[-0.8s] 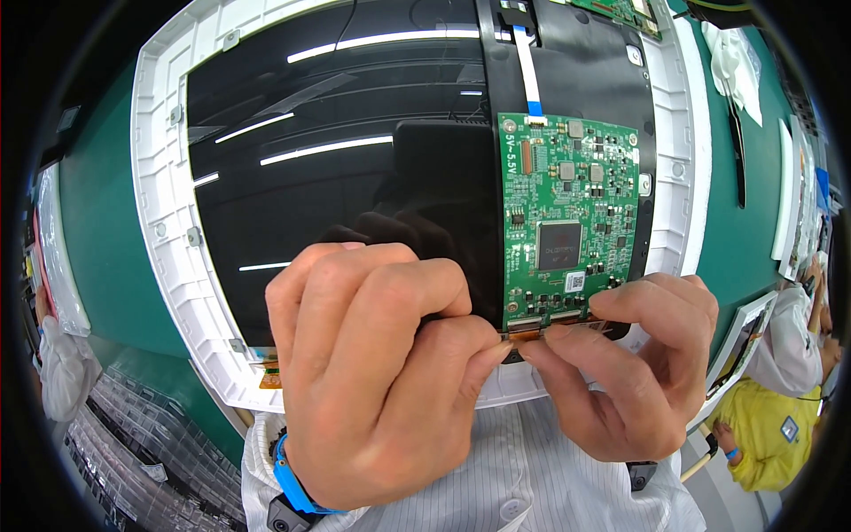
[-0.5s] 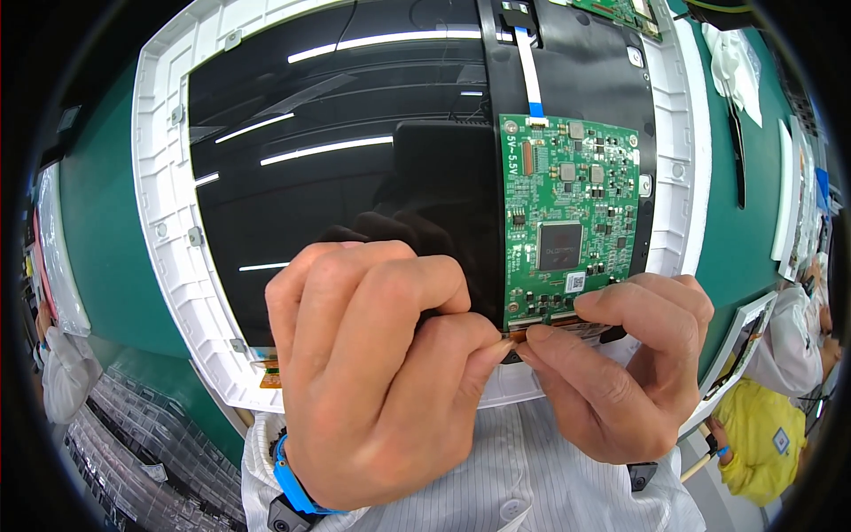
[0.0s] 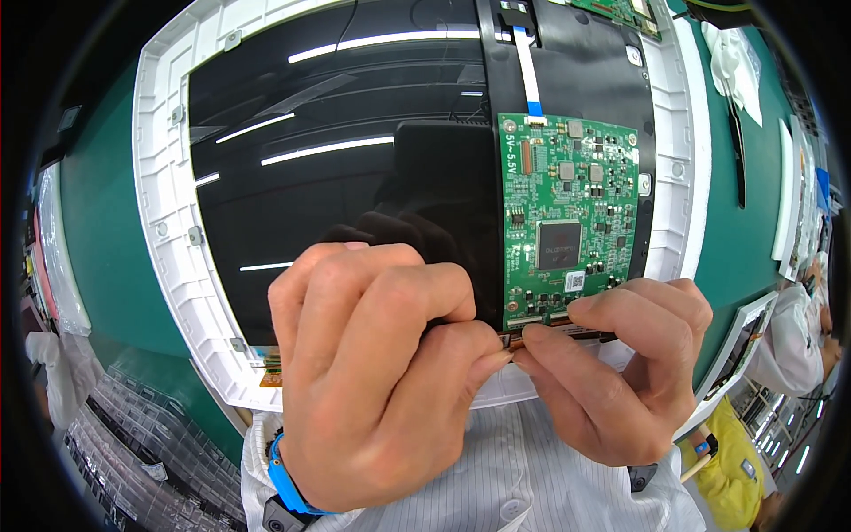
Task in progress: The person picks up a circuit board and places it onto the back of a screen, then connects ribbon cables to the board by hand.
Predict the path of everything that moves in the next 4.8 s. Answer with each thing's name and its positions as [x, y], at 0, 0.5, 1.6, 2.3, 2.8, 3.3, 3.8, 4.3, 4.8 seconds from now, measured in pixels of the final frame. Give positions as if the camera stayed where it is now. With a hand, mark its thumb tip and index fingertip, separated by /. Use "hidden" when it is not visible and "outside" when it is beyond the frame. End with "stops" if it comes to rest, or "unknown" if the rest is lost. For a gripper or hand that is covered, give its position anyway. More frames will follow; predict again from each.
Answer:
left hand: [483, 364]/[461, 348] [498, 374]/[459, 351] [464, 359]/[458, 346] [468, 360]/[463, 346] [461, 358]/[458, 345] stops
right hand: [526, 362]/[539, 336] [507, 363]/[539, 340] [523, 345]/[555, 334] [536, 345]/[559, 334] [533, 344]/[558, 331] [538, 347]/[563, 333] [527, 341]/[568, 325] [519, 344]/[561, 316] [517, 349]/[552, 320]

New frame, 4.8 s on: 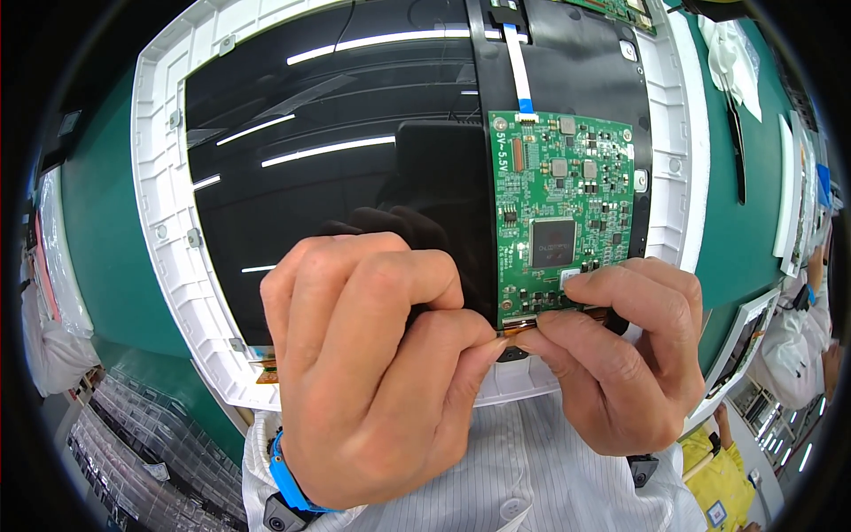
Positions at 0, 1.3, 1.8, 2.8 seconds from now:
left hand: [458, 356]/[456, 344] [465, 351]/[457, 338] [475, 346]/[453, 332] [464, 318]/[459, 293]
right hand: [514, 347]/[549, 317] [528, 337]/[548, 319] [530, 355]/[524, 329] [544, 309]/[589, 269]

